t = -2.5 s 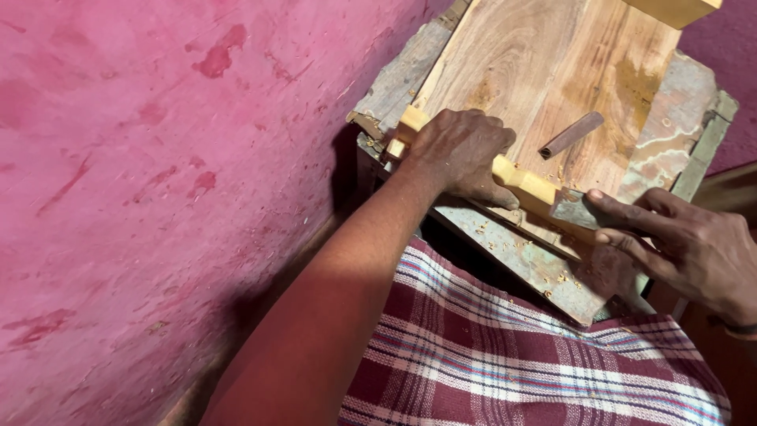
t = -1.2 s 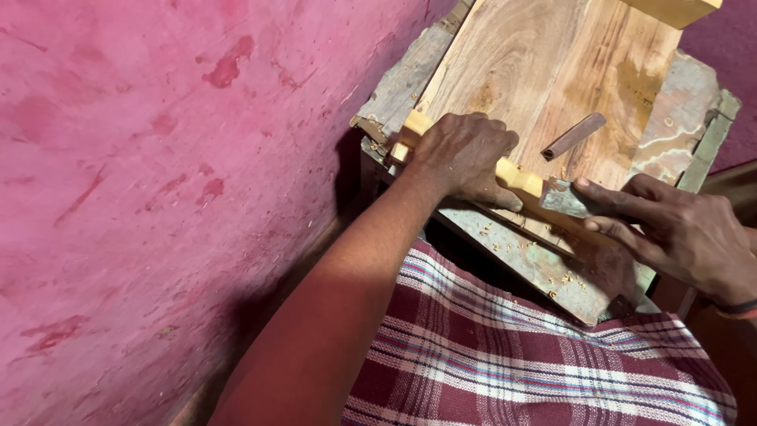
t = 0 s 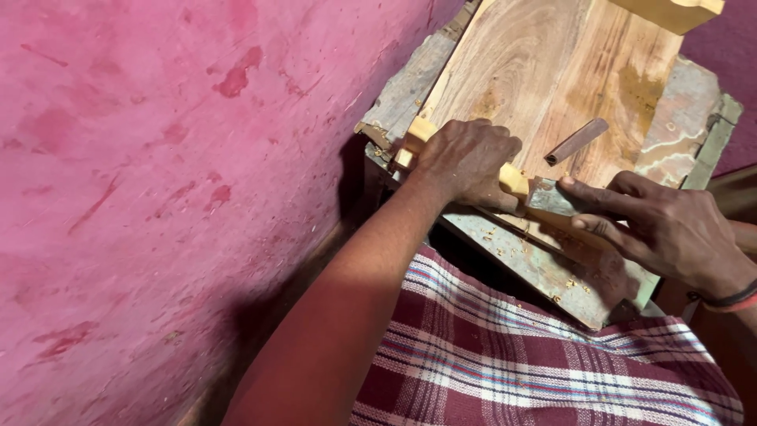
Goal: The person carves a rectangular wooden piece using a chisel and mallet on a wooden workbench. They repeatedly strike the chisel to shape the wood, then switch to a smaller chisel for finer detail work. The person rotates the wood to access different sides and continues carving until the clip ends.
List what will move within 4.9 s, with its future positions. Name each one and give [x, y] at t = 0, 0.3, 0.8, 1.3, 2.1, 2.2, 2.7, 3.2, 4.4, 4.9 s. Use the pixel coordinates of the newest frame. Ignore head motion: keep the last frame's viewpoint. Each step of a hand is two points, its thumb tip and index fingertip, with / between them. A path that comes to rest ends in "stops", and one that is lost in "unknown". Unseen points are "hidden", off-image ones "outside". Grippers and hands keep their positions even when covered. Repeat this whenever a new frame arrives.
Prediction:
wide flat chisel with wooden handle: [556, 199] [568, 205] [544, 196] [556, 202] [558, 200] [554, 200] [561, 205] [595, 220] [586, 214] [587, 216]
right hand: [586, 235]/[569, 194] [599, 242]/[580, 195] [575, 229]/[559, 192] [593, 235]/[569, 199] [586, 234]/[569, 194] [583, 232]/[566, 196] [588, 239]/[570, 197] [621, 260]/[608, 215] [618, 254]/[607, 214] [618, 253]/[605, 211]

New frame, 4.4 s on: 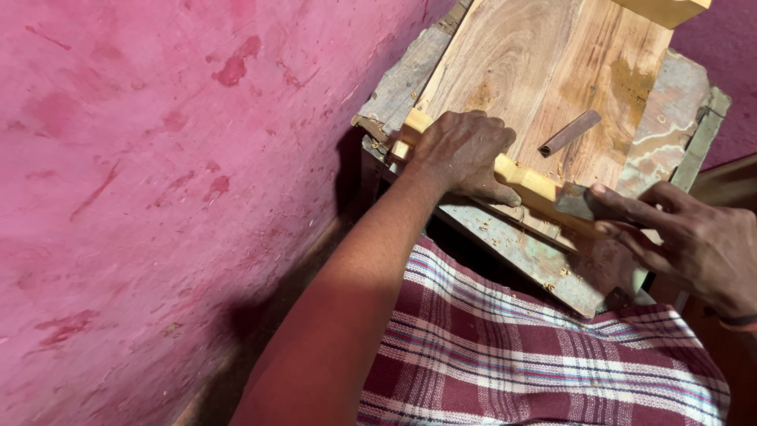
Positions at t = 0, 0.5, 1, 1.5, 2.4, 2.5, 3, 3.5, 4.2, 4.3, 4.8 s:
wide flat chisel with wooden handle: [582, 205] [583, 206] [584, 202] [572, 201] [570, 203] [572, 204] [554, 195] [552, 194] stops
right hand: [613, 243]/[603, 204] [614, 243]/[601, 201] [610, 237]/[601, 196] [604, 235]/[592, 195] [600, 239]/[587, 201] [603, 238]/[590, 200] [584, 233]/[574, 192] [582, 232]/[573, 189] [578, 230]/[565, 188] [581, 236]/[566, 190] [576, 225]/[566, 186]

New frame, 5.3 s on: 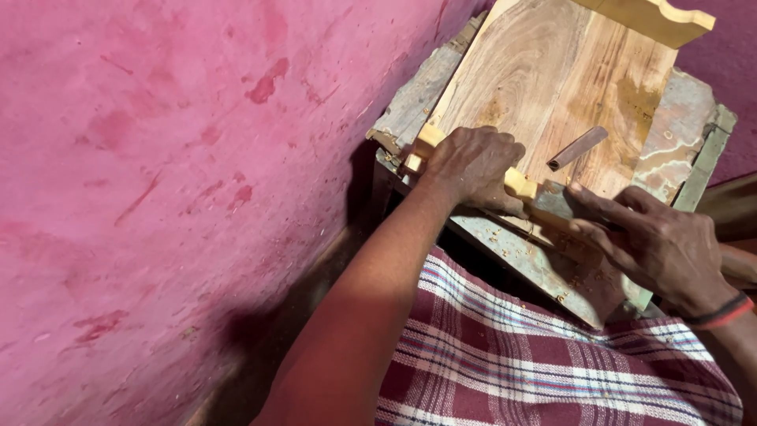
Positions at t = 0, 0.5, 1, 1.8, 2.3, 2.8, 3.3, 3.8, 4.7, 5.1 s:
wide flat chisel with wooden handle: [561, 202] [560, 201] [557, 201] [585, 212] [598, 226] [581, 216] [594, 222] [575, 214] [569, 207] [571, 205]
right hand: [583, 236]/[576, 197] [582, 235]/[572, 197] [583, 232]/[572, 195] [602, 242]/[597, 208] [615, 261]/[611, 223] [606, 251]/[597, 212] [614, 255]/[608, 219] [600, 251]/[592, 212] [595, 242]/[585, 202] [595, 240]/[585, 201]

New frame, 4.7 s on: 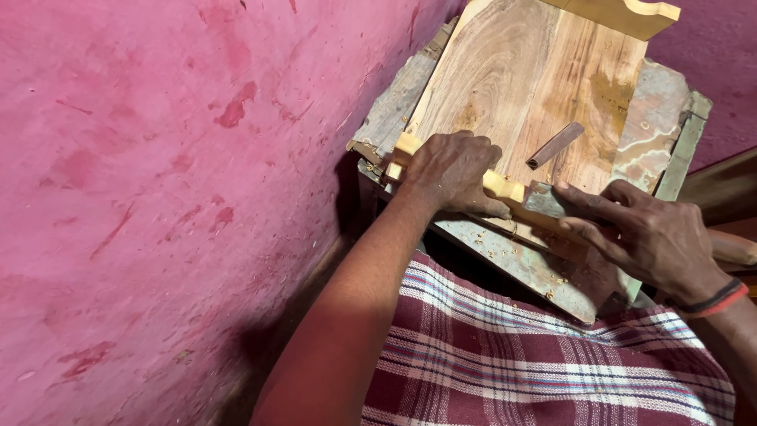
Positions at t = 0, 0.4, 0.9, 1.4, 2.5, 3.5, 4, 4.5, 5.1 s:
wide flat chisel with wooden handle: [549, 202] [550, 201] [554, 206] [554, 204] [548, 205] [571, 218] [570, 219] [579, 224] [572, 220]
right hand: [576, 235]/[564, 196] [576, 234]/[564, 195] [578, 240]/[564, 202] [575, 232]/[567, 199] [571, 233]/[560, 200] [605, 249]/[593, 216] [610, 259]/[597, 221] [607, 261]/[597, 224] [597, 258]/[593, 220]

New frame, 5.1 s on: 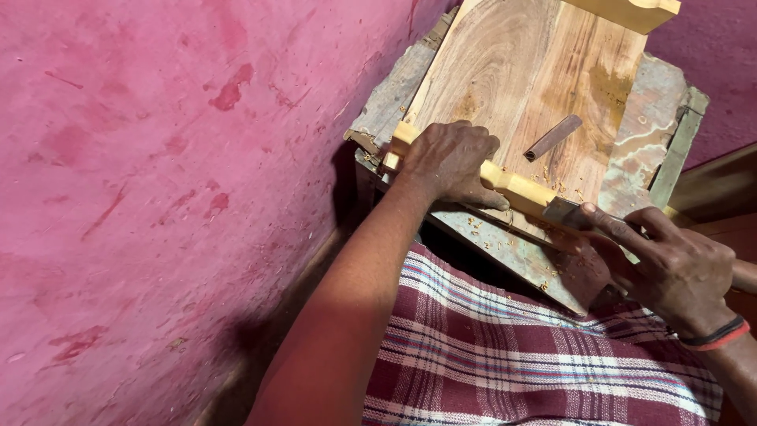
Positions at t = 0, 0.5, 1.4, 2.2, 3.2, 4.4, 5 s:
wide flat chisel with wooden handle: [571, 215] [568, 215] [560, 212] [546, 208] [527, 199] [540, 202] [528, 195]
right hand: [596, 254]/[593, 216] [590, 251]/[585, 211] [579, 249]/[576, 208] [576, 239]/[565, 204] [553, 233]/[549, 195] [559, 237]/[557, 197] [550, 230]/[550, 189]

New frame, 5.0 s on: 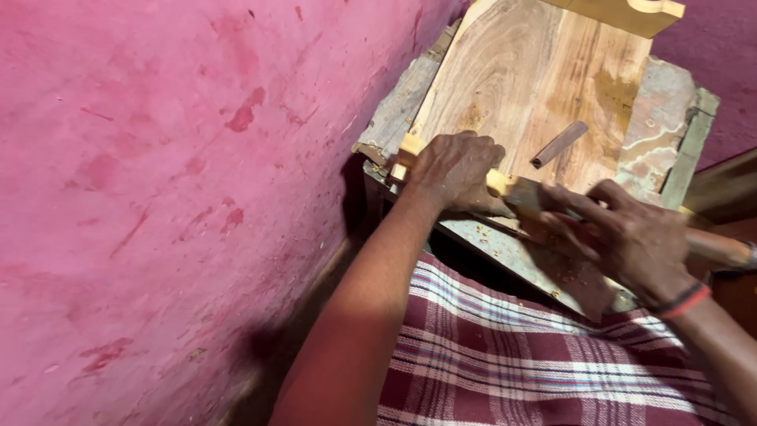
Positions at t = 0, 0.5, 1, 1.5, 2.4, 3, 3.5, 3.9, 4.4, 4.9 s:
wide flat chisel with wooden handle: [533, 199] [546, 201] [553, 204] [545, 203] [650, 134] [635, 138] [619, 129] [614, 127] [613, 128] [608, 129]
right hand: [557, 234]/[555, 193] [571, 232]/[564, 193] [573, 238]/[565, 196] [565, 231]/[560, 194] [637, 154]/[664, 121] [619, 157]/[651, 131] [605, 154]/[637, 125] [599, 148]/[633, 117] [611, 157]/[632, 119] [605, 156]/[629, 123]

